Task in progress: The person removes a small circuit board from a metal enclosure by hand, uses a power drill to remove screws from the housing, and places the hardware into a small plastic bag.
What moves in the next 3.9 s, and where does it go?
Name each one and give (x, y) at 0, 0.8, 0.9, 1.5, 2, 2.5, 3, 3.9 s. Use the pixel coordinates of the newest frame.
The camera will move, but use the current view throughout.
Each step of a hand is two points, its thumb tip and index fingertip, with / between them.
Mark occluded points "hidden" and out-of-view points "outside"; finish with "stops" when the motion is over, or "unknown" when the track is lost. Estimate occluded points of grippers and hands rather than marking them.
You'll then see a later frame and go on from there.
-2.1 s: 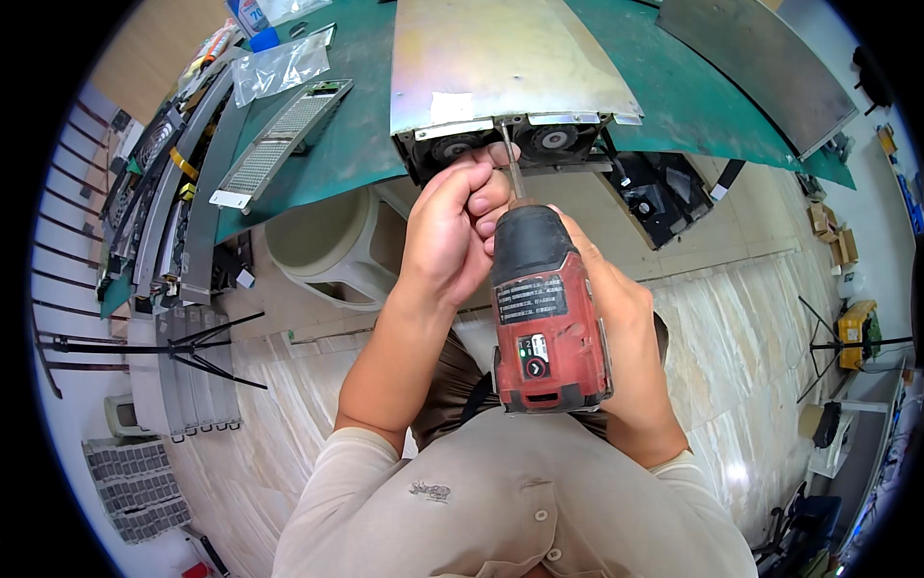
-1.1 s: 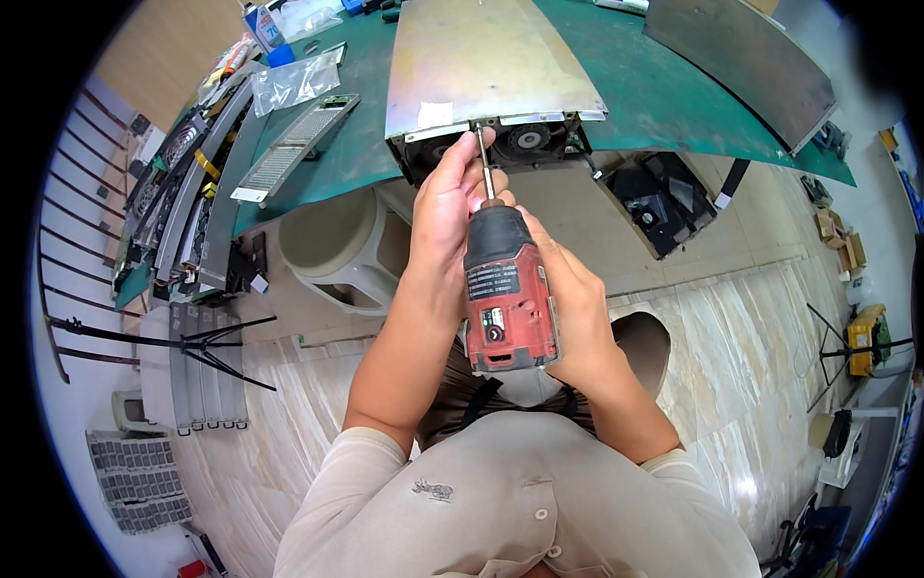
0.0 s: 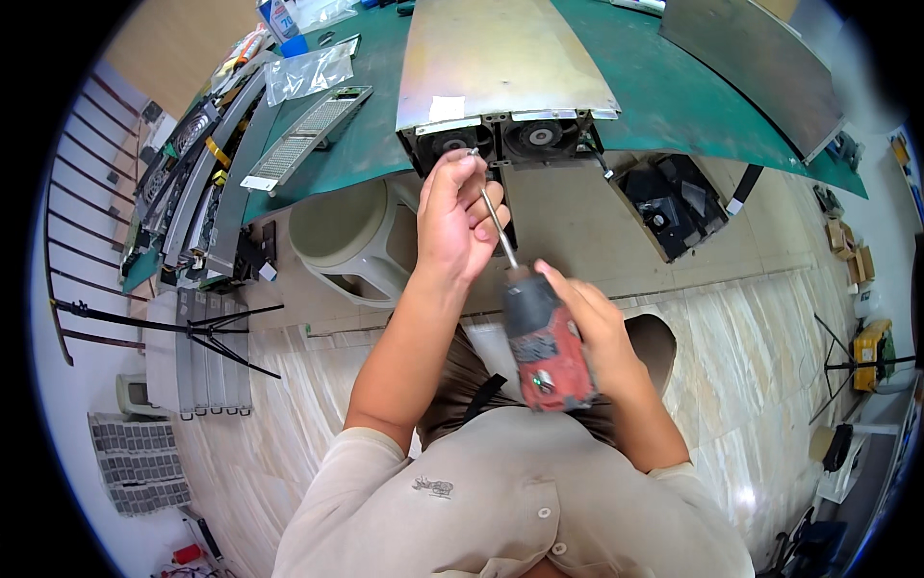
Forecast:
red and black cordless drill: (543, 340) (596, 357) (589, 359) (568, 356) (473, 311) (445, 298) (427, 293) (437, 291)
left hand: (466, 161)/(472, 169) (531, 320)/(527, 313) (529, 321)/(528, 312) (496, 303)/(501, 305) (422, 239)/(432, 258) (404, 194)/(425, 204) (391, 166)/(420, 175) (398, 136)/(427, 139)
right hand: (540, 337)/(546, 260) (531, 368)/(539, 306) (529, 368)/(536, 305) (522, 385)/(524, 334) (477, 319)/(476, 226) (440, 308)/(454, 219) (381, 333)/(427, 223) (426, 318)/(447, 214)

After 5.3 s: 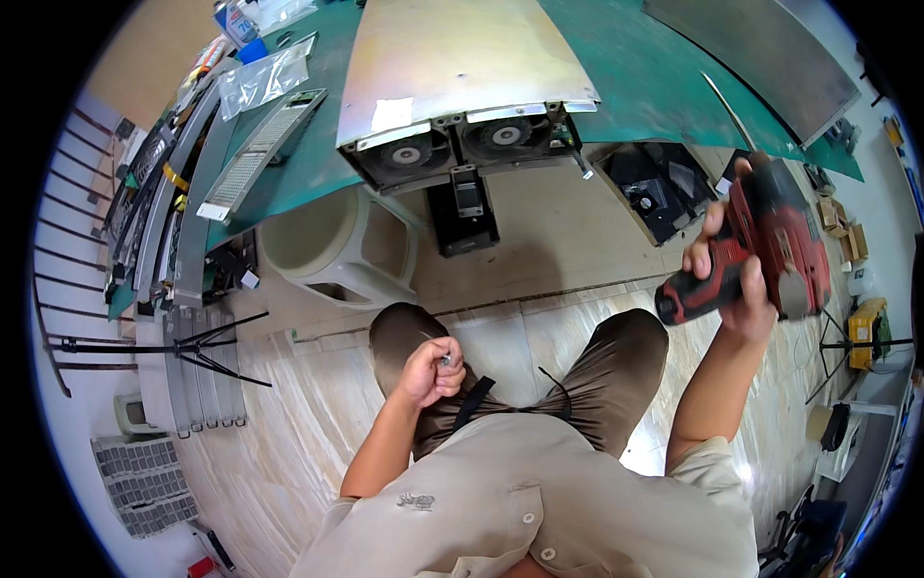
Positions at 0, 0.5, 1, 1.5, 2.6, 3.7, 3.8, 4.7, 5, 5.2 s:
red and black cordless drill: (768, 243) (679, 77) (660, 73) (668, 74) (666, 75) hidden hidden hidden hidden hidden
small clear plastic bag: (266, 78) (266, 78) (266, 78) (266, 78) (272, 67) (552, 289) (553, 283) (537, 268) stops
left hand: (447, 347)/(447, 364) (484, 365)/(473, 385) (487, 352)/(464, 375) (288, 245)/(268, 288) (234, 95)/(228, 100) (548, 270)/(536, 277) (551, 261)/(541, 270) (559, 263)/(538, 252) (544, 268)/(527, 262) (550, 269)/(535, 266)
right hand: (754, 265)/(739, 171) (689, 92)/(674, 43) (693, 101)/(653, 48) (697, 108)/(661, 49) (696, 94)/(668, 46) (572, 268)/(576, 257) (574, 268)/(580, 255) (558, 246)/(551, 251) (553, 251)/(549, 257) (554, 252)/(549, 257)

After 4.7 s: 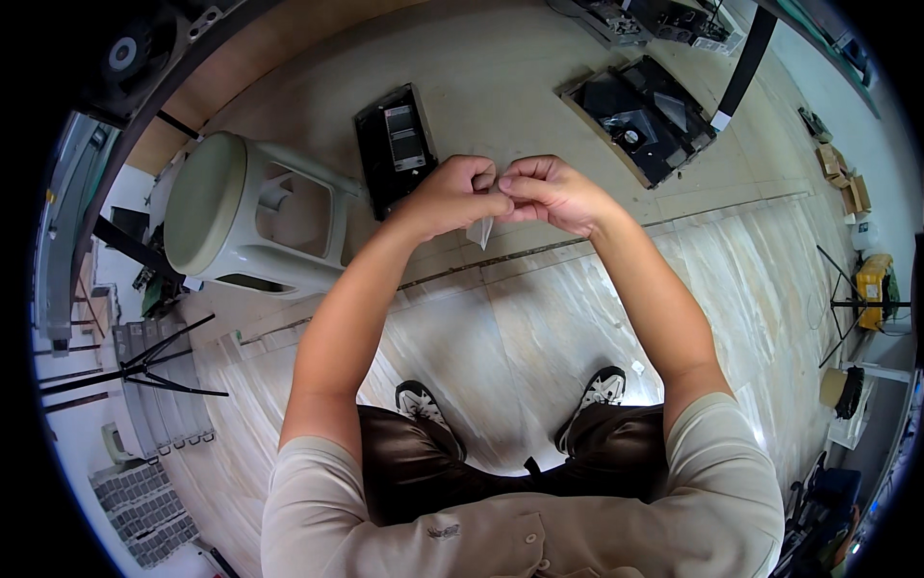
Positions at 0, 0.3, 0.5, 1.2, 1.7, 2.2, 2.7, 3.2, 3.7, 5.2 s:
red and black cordless drill: hidden hidden hidden hidden hidden hidden hidden outside outside (611, 157)
small clear plastic bag: (484, 217) (483, 220) (492, 221) (498, 178) (489, 204) (488, 215) (489, 205) (506, 213) (475, 241) (464, 227)
left hand: (511, 203)/(474, 190) (491, 215)/(463, 208) (500, 216)/(478, 213) (472, 166)/(459, 179) (472, 176)/(458, 185) (485, 184)/(492, 193) (489, 176)/(498, 191) (494, 214)/(500, 192) (472, 247)/(462, 247) (463, 206)/(449, 207)
right hand: (505, 177)/(497, 188) (501, 188)/(496, 197) (502, 189)/(496, 197) (530, 170)/(538, 172) (514, 200)/(489, 167) (500, 217)/(486, 189) (492, 220)/(490, 191) (513, 193)/(502, 165) (709, 22)/outside (478, 220)/(568, 42)

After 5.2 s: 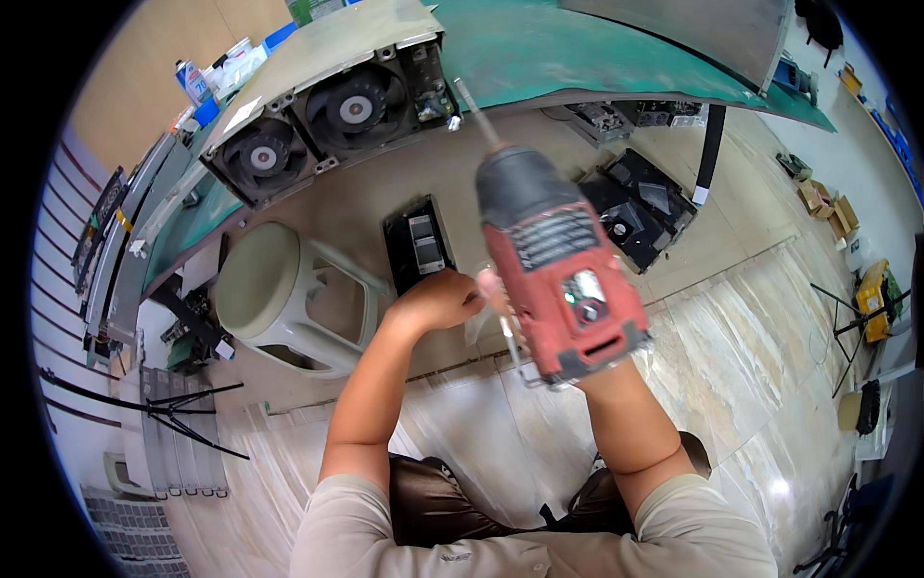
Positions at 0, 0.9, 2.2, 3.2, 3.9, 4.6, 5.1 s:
red and black cordless drill: (556, 260) (494, 248) (508, 230) (536, 251) (703, 268) (646, 406) (660, 418)
small clear plastic bag: (478, 321) (359, 189) (360, 208) (372, 287) (491, 352) (546, 365) (611, 350)
left hand: (476, 303)/(466, 305) (293, 207)/(276, 191) (289, 218)/(278, 192) (321, 304)/(308, 294) (464, 367)/(467, 361) (529, 384)/(534, 381) (592, 364)/(598, 366)
right hand: (484, 303)/(525, 199) (440, 280)/(493, 198) (450, 283)/(477, 227) (465, 279)/(485, 253) (665, 279)/(668, 266) (628, 413)/(637, 403) (644, 426)/(643, 429)

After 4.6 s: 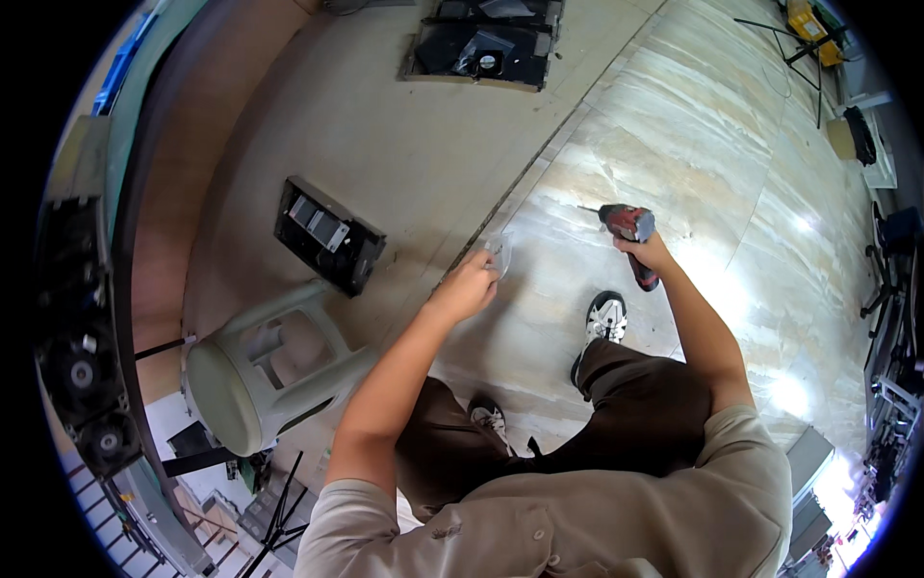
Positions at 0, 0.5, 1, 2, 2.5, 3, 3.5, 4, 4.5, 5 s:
red and black cordless drill: (630, 228) (653, 225) (660, 187) (660, 187) (660, 187) (660, 187) (642, 236) (733, 139) (466, 392) (270, 377)
small clear plastic bag: (497, 256) (556, 192) (584, 182) (632, 190) (583, 181) (568, 201) (507, 273) (432, 321) (255, 452) (216, 431)
left hand: (494, 286)/(497, 280) (544, 220)/(552, 217) (565, 190)/(566, 187) (402, 106)/(402, 104) (573, 163)/(580, 160) (566, 213)/(557, 204) (503, 299)/(500, 293) (415, 382)/(412, 376) (247, 470)/(229, 485) (213, 460)/(193, 467)
right hand: (616, 242)/(619, 226) (642, 241)/(642, 241) (579, 166)/(596, 192) (641, 187)/(645, 208) (593, 169)/(591, 187) (582, 174)/(581, 192) (645, 265)/(654, 251) (698, 191)/(717, 165) (418, 371)/(389, 300) (330, 376)/(275, 283)

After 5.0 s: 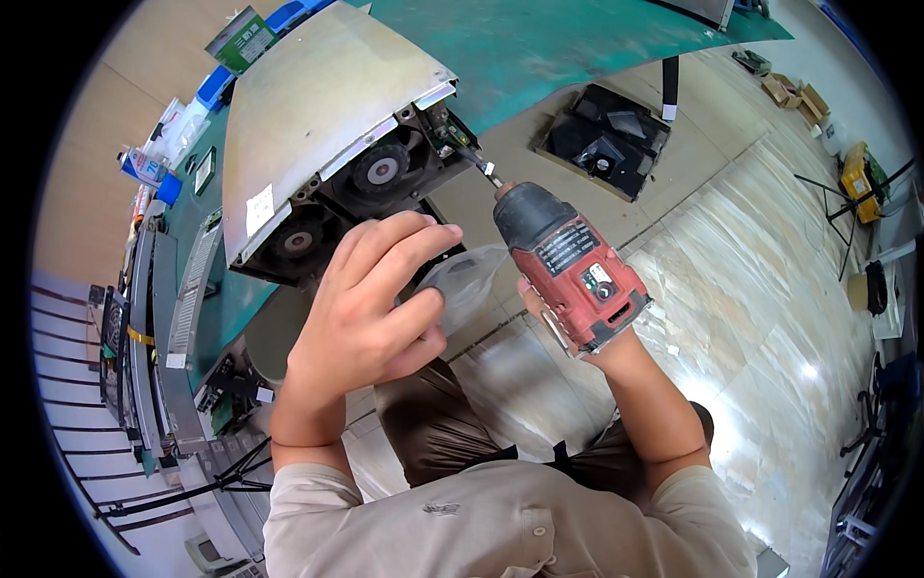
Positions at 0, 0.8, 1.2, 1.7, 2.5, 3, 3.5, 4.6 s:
red and black cordless drill: (567, 264) (567, 272) (568, 270) (567, 280) (566, 278) (565, 279) (540, 282) (560, 280)
small clear plastic bag: (468, 286) (468, 268) (467, 268) (472, 278) (467, 261) (470, 261) (461, 255) (462, 264)
left hand: (414, 315)/(409, 304) (422, 303)/(408, 295) (421, 302)/(414, 294) (429, 304)/(417, 301) (429, 293)/(423, 287) (431, 296)/(421, 289) stops
right hand: (523, 307)/(538, 232) (512, 309)/(516, 259) (518, 303)/(521, 257) (526, 287)/(523, 247) (555, 273)/(525, 234) (517, 292)/(528, 219) (506, 297)/(485, 276) (515, 295)/(532, 240)

